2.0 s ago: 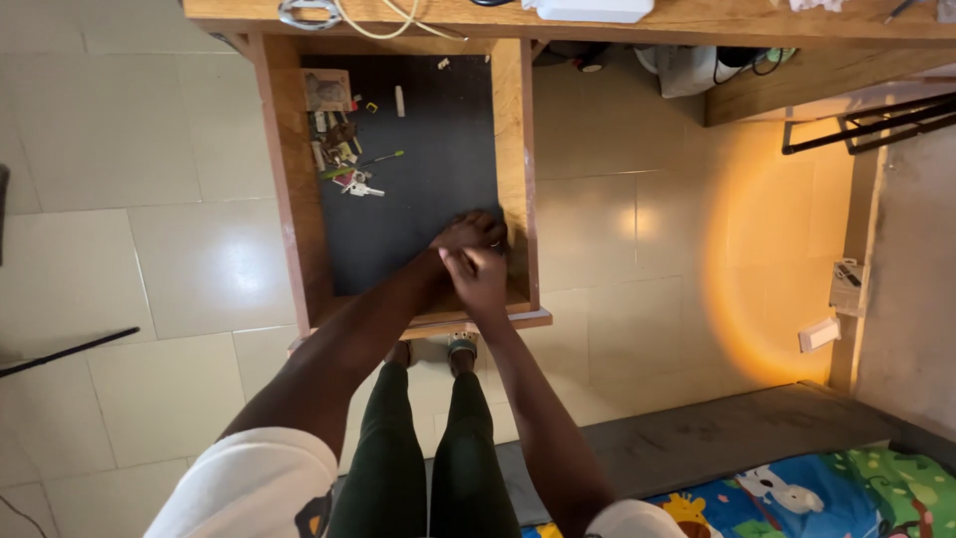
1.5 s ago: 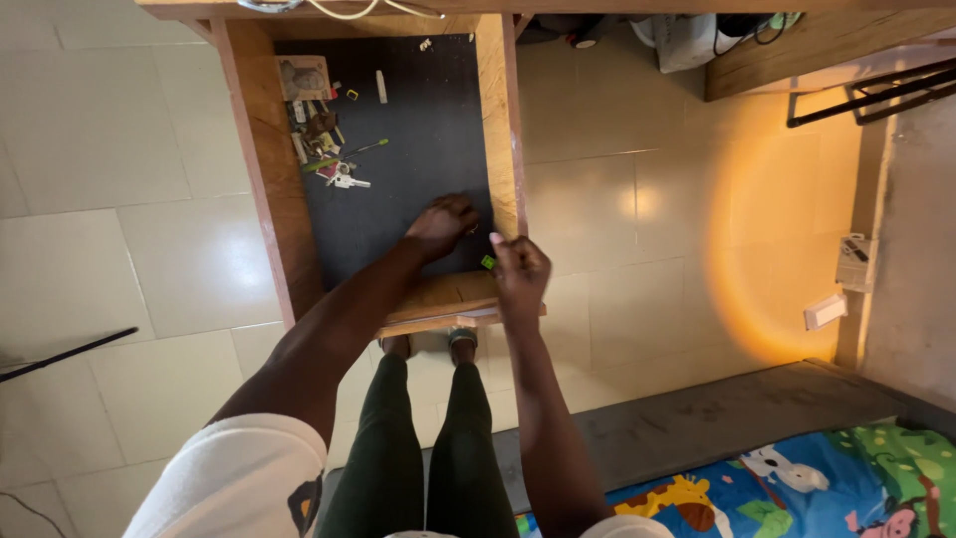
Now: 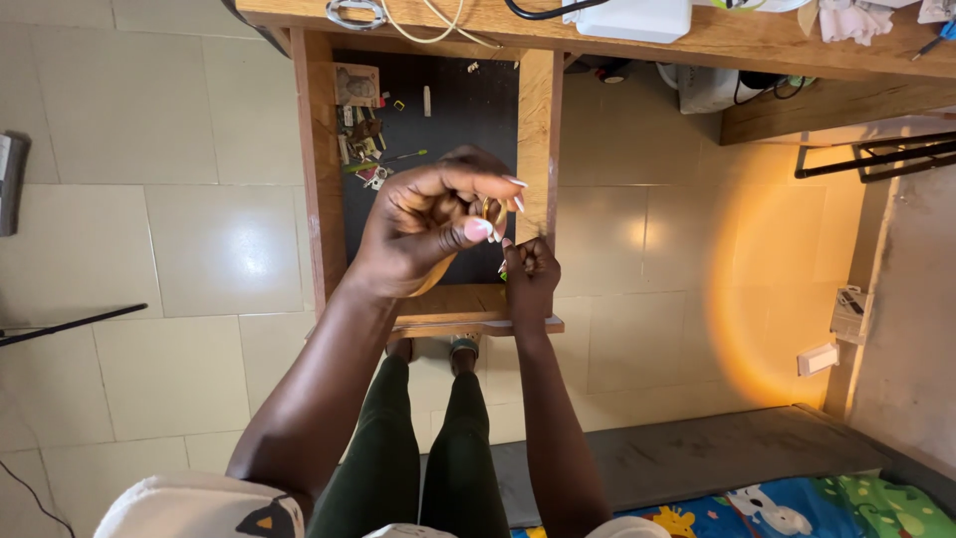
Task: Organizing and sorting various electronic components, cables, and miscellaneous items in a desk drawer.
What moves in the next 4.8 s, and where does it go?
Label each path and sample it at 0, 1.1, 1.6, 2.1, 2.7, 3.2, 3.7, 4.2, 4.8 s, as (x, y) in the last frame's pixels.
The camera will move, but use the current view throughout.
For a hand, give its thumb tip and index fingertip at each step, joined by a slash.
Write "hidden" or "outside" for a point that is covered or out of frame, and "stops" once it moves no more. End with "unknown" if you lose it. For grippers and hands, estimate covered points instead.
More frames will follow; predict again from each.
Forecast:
gold ring: (491, 214) (420, 244) (483, 229) (490, 247) (513, 257) (516, 264) (507, 260) (449, 195) hidden
left hand: (490, 233)/(505, 197) (362, 266)/(439, 229) (509, 252)/(475, 196) (509, 279)/(487, 227) (503, 282)/(492, 244) (504, 290)/(492, 252) (493, 287)/(482, 250) (457, 213)/(445, 198) (386, 243)/(383, 244)
right hand: (507, 244)/(517, 262) (504, 245)/(516, 264) (512, 252)/(513, 244) (508, 262)/(533, 219) (523, 260)/(542, 238) (530, 268)/(542, 240) (523, 260)/(527, 241) (472, 180)/(459, 175) (451, 218)/(454, 219)

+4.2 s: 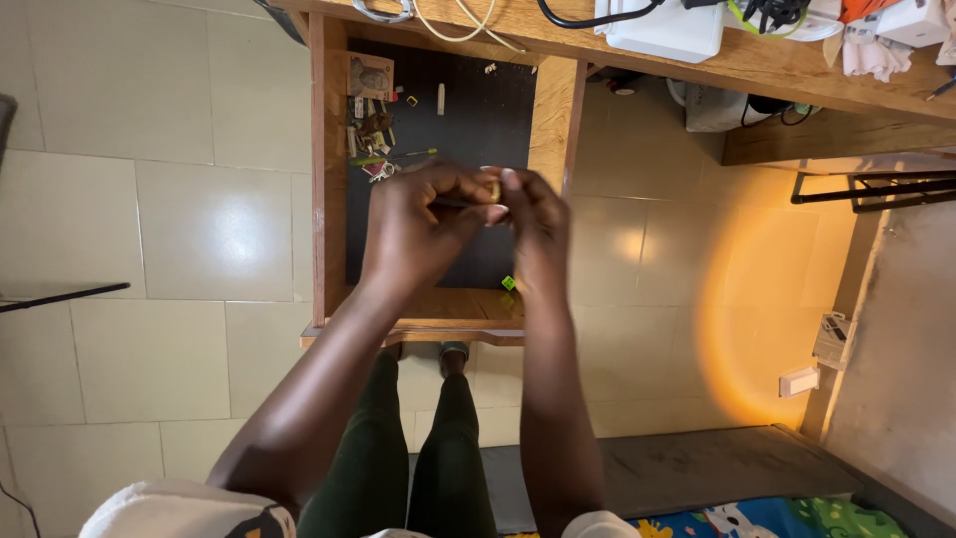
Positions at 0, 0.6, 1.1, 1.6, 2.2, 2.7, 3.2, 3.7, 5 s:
gold ring: (491, 191) hidden hidden hidden (376, 262) hidden hidden hidden hidden
silver key with angular head: (409, 176) (409, 176) (409, 176) (409, 176) (409, 176) (409, 176) (395, 175) (385, 174) (400, 182)
silver key with round head: hidden (394, 166) (394, 166) (394, 166) (394, 166) (394, 166) (404, 170) (414, 173) (422, 176)
thin green pen: (393, 155) (393, 155) (393, 155) (393, 155) (393, 155) (393, 155) (393, 155) (393, 155) (389, 125)
left hand: (498, 210)/(488, 194) (401, 241)/(397, 241) (397, 258)/(389, 257) (417, 262)/(410, 259) (493, 260)/(490, 254) (473, 219)/(470, 215) (415, 184)/(378, 152) (429, 198)/(390, 166) (390, 169)/(375, 151)
right hand: (509, 180)/(494, 174) (469, 219)/(472, 220) (471, 224)/(474, 223) (478, 216)/(480, 217) (438, 207)/(440, 202) (471, 194)/(472, 190) (474, 188)/(474, 191) stops

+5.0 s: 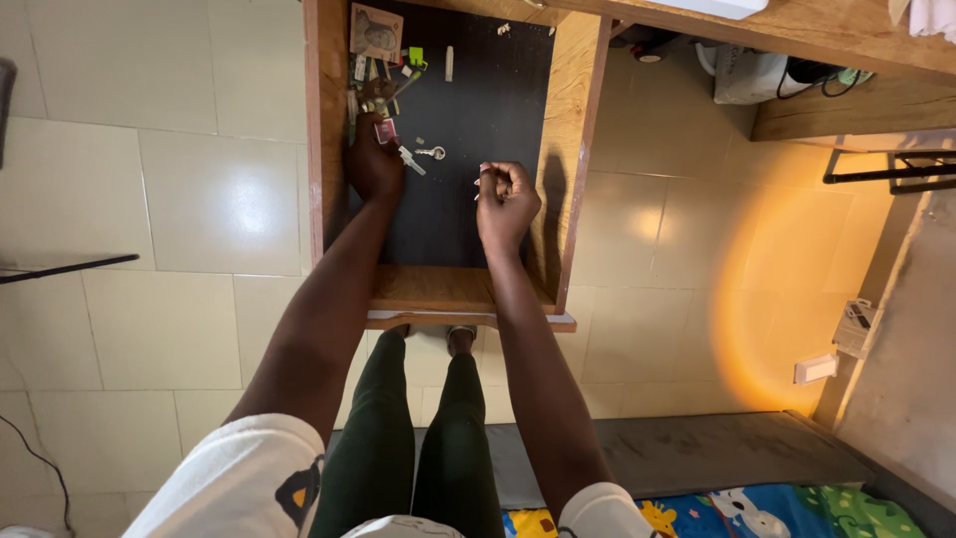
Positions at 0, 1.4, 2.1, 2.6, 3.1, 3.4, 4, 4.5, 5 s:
small red passport photo: (385, 131) (459, 171) (463, 173) (460, 165) (455, 165) (454, 165) (392, 121) (395, 101) (395, 101)
silver key with angular head: (409, 158) (409, 158) (409, 158) (409, 158) (409, 158) (409, 158) (409, 158) (404, 146) (399, 132)
left hand: (395, 140)/(379, 121) (463, 177)/(459, 156) (432, 137)/(416, 121) (432, 141)/(448, 143) (447, 155)/(453, 157) (449, 160)/(453, 159) (392, 137)/(388, 121) (420, 152)/(413, 137) (451, 183)/(406, 139)
right hand: (486, 166)/(486, 170) (460, 168)/(465, 162) (466, 171)/(472, 158) (463, 173)/(477, 140) (463, 176)/(479, 138) (461, 176)/(480, 139) (466, 169)/(481, 151) (475, 167)/(484, 150) (479, 164)/(487, 152)

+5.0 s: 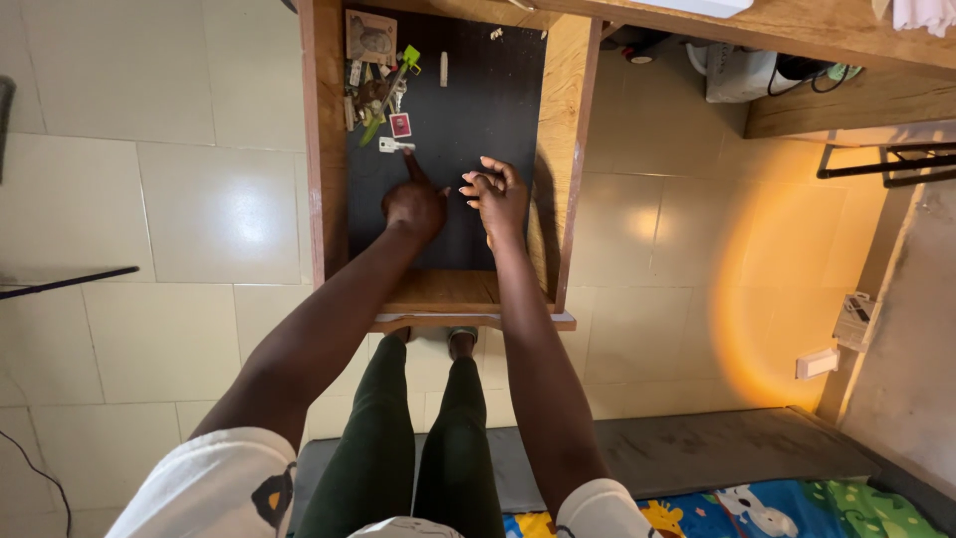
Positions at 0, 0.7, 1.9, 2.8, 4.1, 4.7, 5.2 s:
silver key with angular head: (394, 145) (361, 122) (361, 122) hidden hidden hidden hidden
silver winged corkscrew: hidden hidden hidden outside (381, 92) (418, 167) (450, 151)
left hand: (447, 192)/(401, 150) (438, 146)/(407, 99) (440, 123)/(427, 127) outside (387, 199)/(402, 207) (420, 228)/(426, 227) (442, 199)/(446, 200)
right hand: (474, 173)/(482, 160) (473, 171)/(480, 156) (467, 174)/(470, 160) (418, 112)/(420, 93) (384, 36)/(362, 44) (406, 137)/(398, 129) (446, 131)/(440, 135)

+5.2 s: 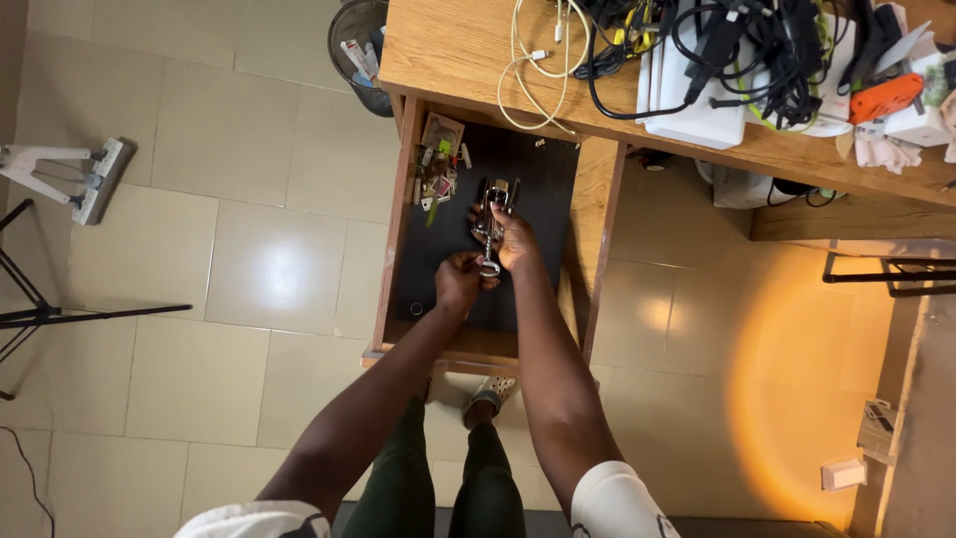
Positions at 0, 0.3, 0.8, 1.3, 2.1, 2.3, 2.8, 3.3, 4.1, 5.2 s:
silver winged corkscrew: (493, 218) (483, 191) (480, 176) (477, 194) (464, 192) stops
cream tray of small packets: hidden hidden hidden outside outside outside outside outside (491, 5) (520, 227)
left hand: (483, 256)/(485, 257) (476, 228)/(479, 228) (482, 231)/(476, 217) (466, 244)/(463, 246) (416, 45)/(403, 60) outside outside outside (394, 160)/(390, 157) (484, 261)/(479, 259)
right hand: (491, 203)/(485, 205) (497, 188)/(494, 185) (501, 206)/(498, 202) (486, 227)/(483, 228) (433, 202)/(423, 201) (438, 128)/(427, 122) (441, 62)/(447, 44) (446, 68)/(448, 48) (491, 137)/(491, 143) (521, 256)/(527, 262)

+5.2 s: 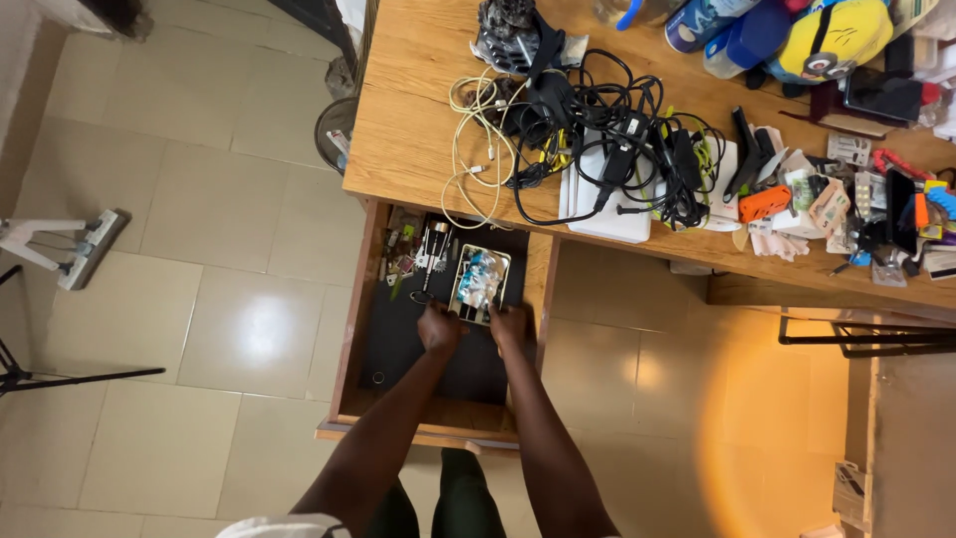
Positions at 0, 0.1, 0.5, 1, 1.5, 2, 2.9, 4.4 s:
cream tray of small packets: (480, 284) (476, 276) (477, 254) (474, 258) (462, 278) stops
black angled plastic bracket: (547, 49) (547, 49) (547, 49) (547, 49) (547, 49) (547, 49) (547, 49) outside
left hand: (452, 311)/(448, 309) (452, 305)/(446, 302) (451, 282)/(448, 279) (447, 283)/(443, 282) (447, 356)/(434, 348) (445, 395)/(436, 389) (441, 248)/(432, 263) (560, 40)/(540, 44)
right hand: (489, 303)/(496, 308) (487, 296)/(492, 302) (482, 279)/(496, 274) (482, 287)/(500, 278) (461, 338)/(471, 324) (440, 392)/(440, 384) (439, 243)/(439, 240) (579, 49)/(589, 44)

